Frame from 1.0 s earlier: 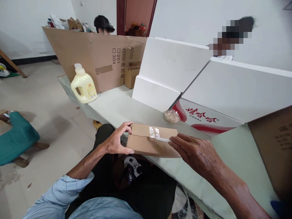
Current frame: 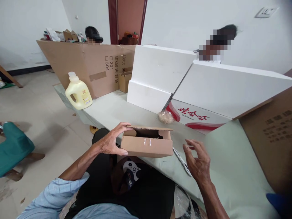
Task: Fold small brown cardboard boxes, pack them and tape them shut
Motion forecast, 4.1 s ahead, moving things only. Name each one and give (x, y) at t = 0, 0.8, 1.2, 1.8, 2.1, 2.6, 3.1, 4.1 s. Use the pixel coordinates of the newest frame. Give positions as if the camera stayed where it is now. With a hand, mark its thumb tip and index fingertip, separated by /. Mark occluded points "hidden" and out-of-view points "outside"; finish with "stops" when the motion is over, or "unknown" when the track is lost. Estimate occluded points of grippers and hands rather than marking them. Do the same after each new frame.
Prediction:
small brown cardboard box: (147, 142) (149, 143) (149, 143) (150, 144) (151, 144) (150, 146) (150, 147) (147, 157)
strip of clear tape: (148, 142) (148, 142) (148, 142) (148, 142) (148, 146) (147, 148) (147, 149) (143, 140)
left hand: (127, 153)/(133, 131) (141, 142)/(141, 137) (144, 140)/(146, 142) (143, 137)/(143, 141) (141, 141)/(143, 146) (143, 145)/(143, 142) (142, 143)/(142, 147) (143, 137)/(136, 140)
right hand: (184, 145)/(183, 141) (155, 141)/(151, 138) (155, 141)/(151, 139) (156, 142)/(157, 128) (156, 143)/(155, 133) (155, 147)/(156, 137) (156, 147)/(156, 138) (153, 159)/(155, 150)

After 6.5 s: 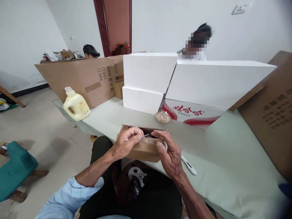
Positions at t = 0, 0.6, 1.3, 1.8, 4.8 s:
small brown cardboard box: (144, 145) (143, 142) (143, 141) (139, 141) (143, 140)
left hand: (143, 133)/(141, 140) (145, 139)/(144, 143) (128, 143)/(131, 135) (121, 150)/(124, 138) (124, 136)/(120, 129)
right hand: (155, 141)/(152, 132) (154, 142)/(153, 147) (163, 117)/(162, 118) unknown

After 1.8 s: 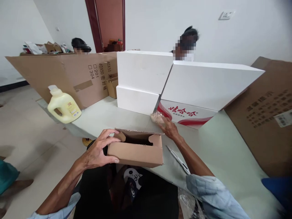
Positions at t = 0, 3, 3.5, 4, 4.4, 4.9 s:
small brown cardboard box: (136, 148) (140, 149) (174, 146) (271, 139) (244, 122) (227, 119)
left hand: (116, 158)/(119, 144) (119, 142)/(114, 134) (117, 139)/(116, 118) (122, 146)/(124, 137) (124, 149)/(126, 142) (125, 149)/(127, 143)

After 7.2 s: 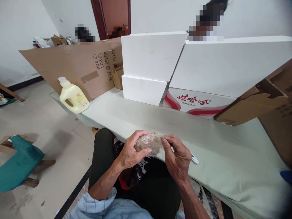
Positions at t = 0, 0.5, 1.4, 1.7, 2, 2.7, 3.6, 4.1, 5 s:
crumpled ball of clear tape: (148, 144) (146, 139) (148, 142) (148, 139) (149, 139) (150, 133) (151, 139) (155, 140) (156, 143)
left hand: (150, 150)/(148, 134) (148, 142)/(147, 131) (150, 137)/(149, 130) (149, 134)/(147, 131) (150, 137)/(148, 129) (145, 134)/(142, 127) (151, 145)/(146, 130) (157, 150)/(149, 130) (152, 140)/(152, 134)
right hand: (163, 138)/(161, 141) (154, 147)/(146, 144) (150, 138)/(149, 140) (148, 135)/(152, 142) (150, 134)/(151, 135) (164, 143)/(162, 132) (164, 147)/(162, 147) (163, 146)/(174, 135) (160, 147)/(164, 136)

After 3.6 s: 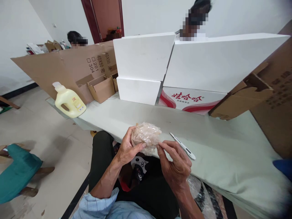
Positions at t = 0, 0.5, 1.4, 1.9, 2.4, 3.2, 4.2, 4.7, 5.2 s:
crumpled ball of clear tape: (146, 137) (151, 138) (152, 141) (148, 141) (149, 147) (148, 144) (148, 147) stops
left hand: (147, 143)/(141, 129) (153, 148)/(145, 129) (147, 138)/(147, 133) (145, 144)/(145, 132) (148, 156)/(149, 137) (148, 148)/(147, 134) (150, 152)/(152, 130) (148, 148)/(151, 136) (148, 145)/(148, 133)
right hand: (159, 144)/(157, 145) (158, 144)/(168, 132) (155, 145)/(160, 134) (150, 148)/(159, 135) (167, 146)/(163, 147) (156, 151)/(156, 141) (155, 142)/(155, 142) (155, 140)/(153, 140) (161, 135)/(153, 137)

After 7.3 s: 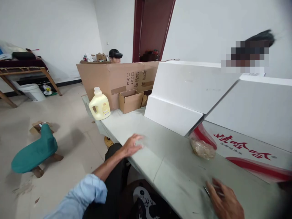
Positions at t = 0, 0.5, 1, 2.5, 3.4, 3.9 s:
white utility knife: (207, 191) (207, 191) hidden (230, 217) (186, 194) (190, 196)
small brown cardboard box: (131, 102) (132, 102) (132, 122) (169, 176) (167, 177) (166, 178)
left hand: (142, 145)/(144, 138) (127, 102)/(128, 99) (123, 119)/(122, 121) (141, 186)/(142, 146) (141, 192)/(146, 152) (140, 192)/(145, 154)

